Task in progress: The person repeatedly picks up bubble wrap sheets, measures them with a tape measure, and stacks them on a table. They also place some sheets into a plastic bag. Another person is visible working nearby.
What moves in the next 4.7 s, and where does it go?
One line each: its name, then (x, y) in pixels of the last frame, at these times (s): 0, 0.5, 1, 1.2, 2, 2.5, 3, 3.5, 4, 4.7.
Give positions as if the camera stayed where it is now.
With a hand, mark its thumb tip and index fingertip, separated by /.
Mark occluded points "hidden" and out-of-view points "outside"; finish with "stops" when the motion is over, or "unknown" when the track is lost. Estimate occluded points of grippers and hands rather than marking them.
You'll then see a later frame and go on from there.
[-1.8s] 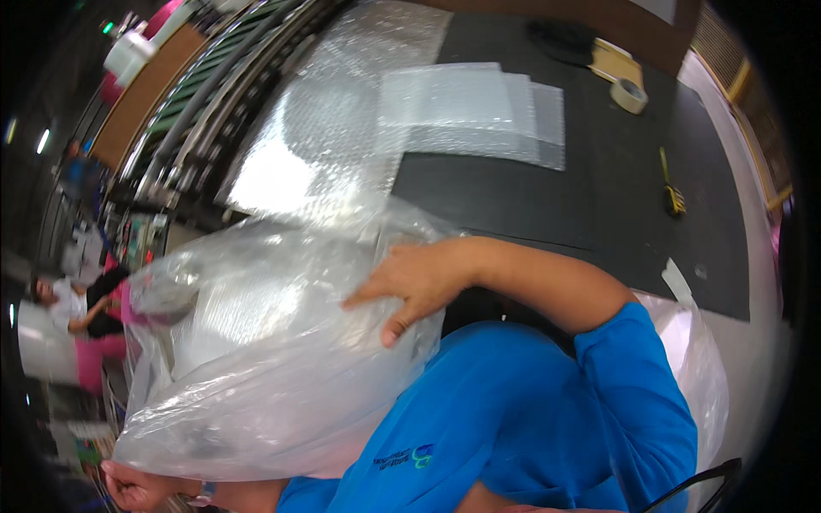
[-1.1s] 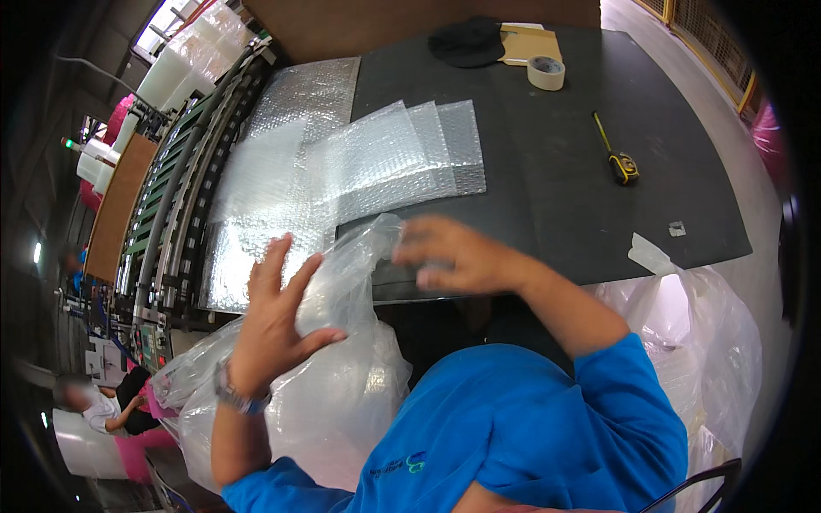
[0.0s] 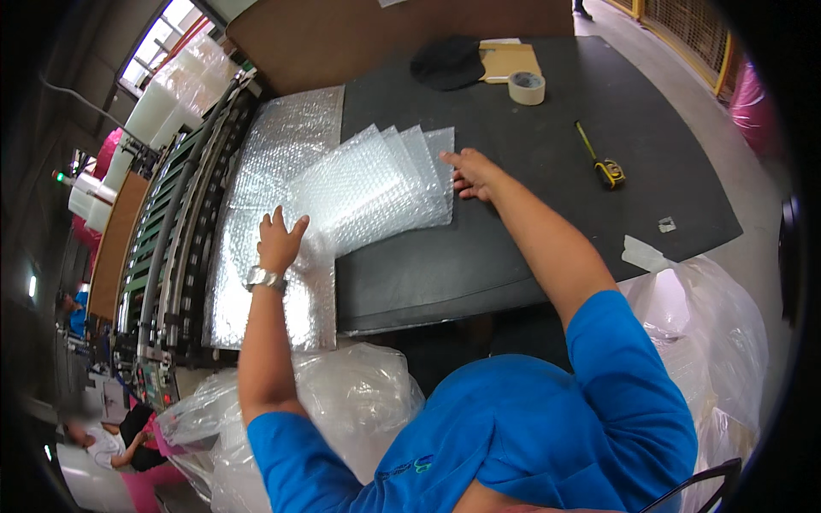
stack of bubble wrap sheets: (372, 186) (390, 193) (397, 192) (396, 189) (396, 192) (390, 195) (392, 190) (408, 148) (430, 179) (472, 165)
left hand: (305, 220)/(277, 208) (316, 227)/(307, 222) (310, 233)/(303, 229) (309, 232)/(301, 227) (313, 231)/(304, 226) (313, 227)/(301, 223) (389, 240)/(381, 219) (336, 250)/(282, 228) (366, 259)/(342, 213) (377, 254)/(285, 243)
right hand: (440, 155)/(458, 154) (438, 163)/(456, 166) (444, 158)/(464, 160) (440, 155)/(467, 157) (441, 154)/(469, 155) (444, 156)/(467, 156) (425, 166)/(444, 162) (473, 191)/(493, 121) (515, 225)/(517, 162) (550, 193)/(534, 120)

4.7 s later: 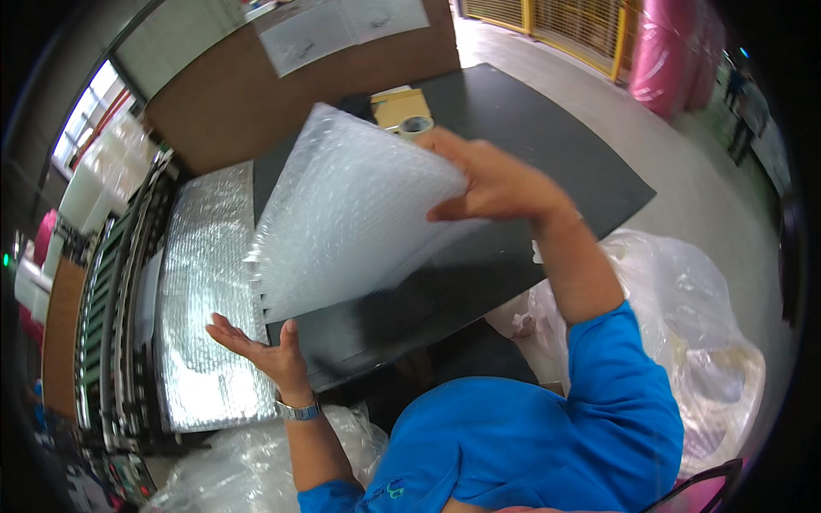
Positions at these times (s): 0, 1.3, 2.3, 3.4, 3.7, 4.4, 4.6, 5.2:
stack of bubble wrap sheets: (359, 218) (323, 238) (349, 247) (292, 253) (363, 245) (668, 226) (639, 357) (636, 387)
left hand: (297, 318)/(213, 324) (323, 307)/(285, 284) (333, 302)/(313, 288) (278, 301)/(300, 285) (336, 305)/(346, 293) (375, 309)/(376, 291) stops
right hand: (434, 223)/(406, 163) (451, 195)/(419, 181) (403, 242)/(401, 212) (431, 224)/(421, 212) (434, 264)/(420, 242) (695, 277)/(684, 268) (661, 377)/(657, 381) (666, 430)/(673, 440)

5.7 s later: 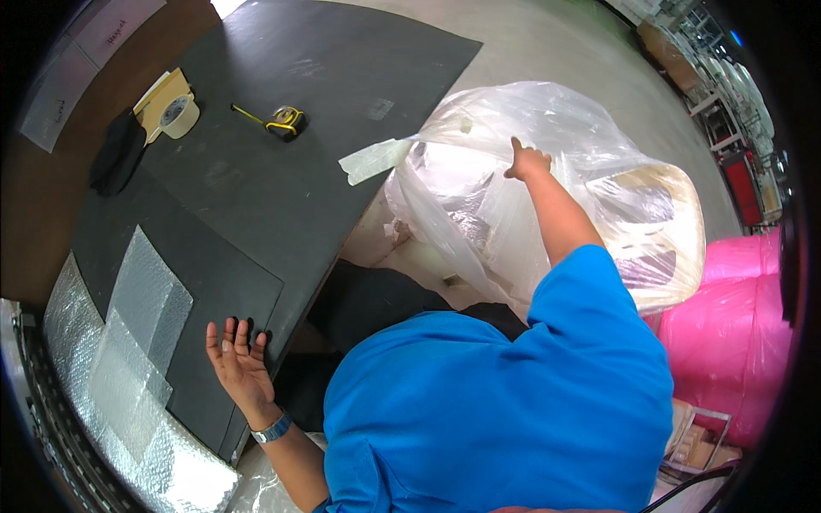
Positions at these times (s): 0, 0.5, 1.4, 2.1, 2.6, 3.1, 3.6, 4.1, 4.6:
large clear plastic bag: (526, 186) (500, 191) (490, 289) stops
stack of bubble wrap sheets: (139, 340) (139, 340) (135, 340) (162, 313) (150, 316) (133, 361) (190, 335) (211, 328) (217, 331)
left hand: (223, 343)/(213, 322) (229, 343)/(218, 321) (153, 388)/(131, 398) (178, 371)/(152, 366) (171, 376)/(141, 390) (161, 403)/(123, 393) (158, 384)/(161, 364) (176, 390)/(175, 373) (183, 395)/(168, 376)
right hand: (517, 164)/(520, 146) (519, 79)/(514, 57) (140, 278)/(155, 261) (216, 274)/(197, 224) (210, 270)/(193, 234) (173, 286)/(130, 273) (167, 216)/(162, 204) (216, 200)/(218, 194) (212, 230)/(216, 212)

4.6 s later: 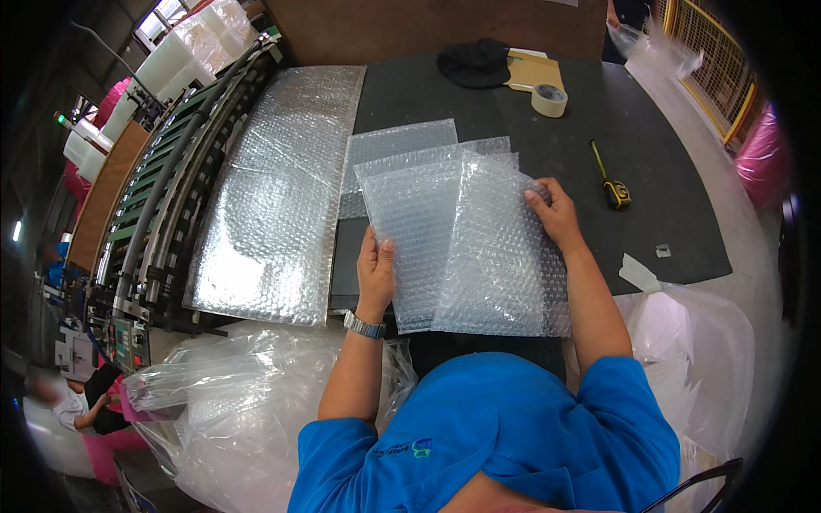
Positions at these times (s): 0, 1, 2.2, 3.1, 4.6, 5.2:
stack of bubble wrap sheets: (464, 244) (462, 256) (493, 263) (495, 265) (467, 236) (463, 223)
bubble wrap sheet: hidden hidden hidden hidden (336, 192) (243, 404)
left hand: (388, 241)/(385, 218) (412, 261)/(386, 234) (449, 284)/(413, 214) (449, 281)/(414, 213) (280, 227)/(302, 214) (197, 437)/(185, 436)
right hand: (527, 194)/(534, 186) (528, 186)/(520, 182) (462, 242)/(429, 210) (466, 239)/(441, 217) (518, 211)/(508, 192) (519, 203)/(516, 195)

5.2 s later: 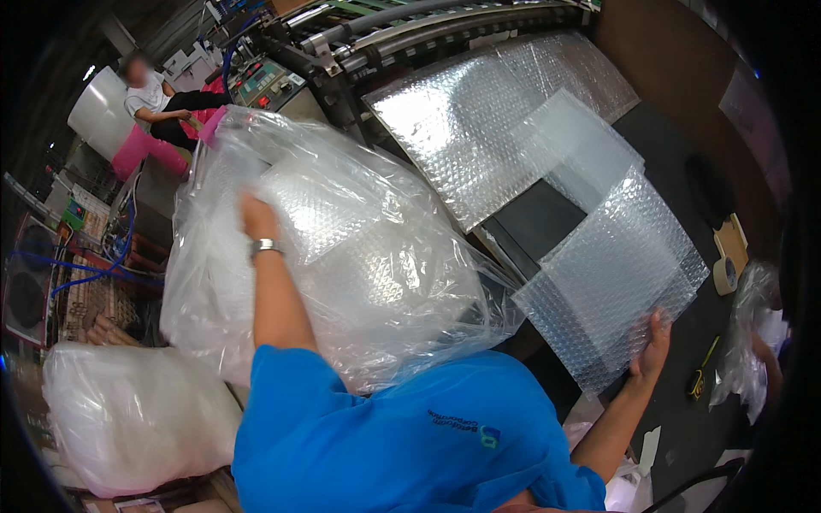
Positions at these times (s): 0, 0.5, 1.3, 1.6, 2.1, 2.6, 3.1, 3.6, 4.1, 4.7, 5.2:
stack of bubble wrap sheets: (613, 282) (618, 294) outside hidden hidden hidden hidden hidden hidden hidden hidden
stack of bubble wrap sheets: (577, 147) (577, 147) (577, 147) (577, 147) (577, 147) (639, 183) (630, 178) (723, 219) (722, 275) (686, 239) (714, 236)
left hand: (253, 196)/(245, 186) (313, 154)/(310, 125) (574, 223)/(581, 200) (571, 222)/(580, 202) (569, 217)/(573, 194) (573, 224)/(581, 203) (573, 175)/(571, 146) (602, 231)/(609, 169) (612, 232)/(609, 180) (593, 246)/(595, 220) (593, 249)/(596, 226)
right hand: (657, 317)/(658, 309) (659, 328)/(660, 320) outside outside (688, 390)/(691, 383) (632, 208)/(637, 227) (621, 222)/(625, 220) (671, 239)/(686, 218) (692, 268)/(715, 220) (746, 274)/(756, 267) (716, 205)/(717, 198)

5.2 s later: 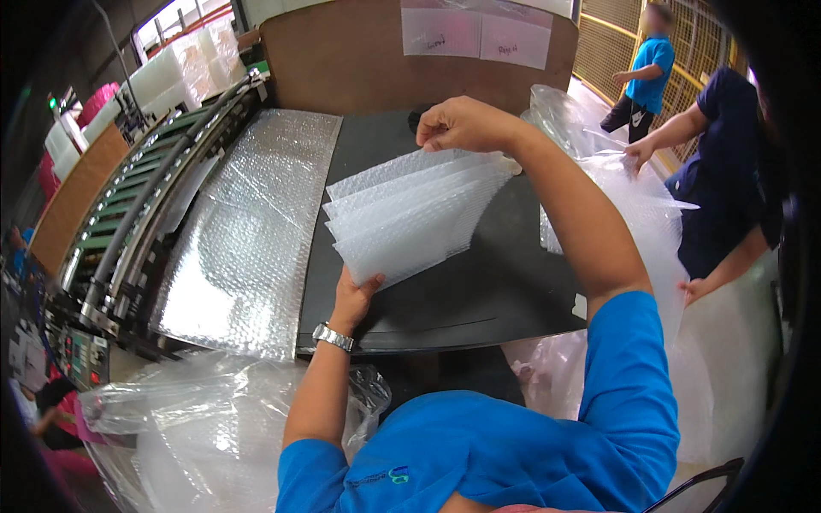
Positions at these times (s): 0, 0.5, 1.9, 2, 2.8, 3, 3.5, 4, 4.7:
right hand: (431, 147)/(428, 140) (419, 134)/(422, 134) (426, 142)/(422, 130) (426, 142)/(422, 132) (438, 107)/(443, 116) (423, 122)/(429, 122) (425, 114)/(432, 120) (424, 116)/(430, 122) (452, 101)/(454, 102)

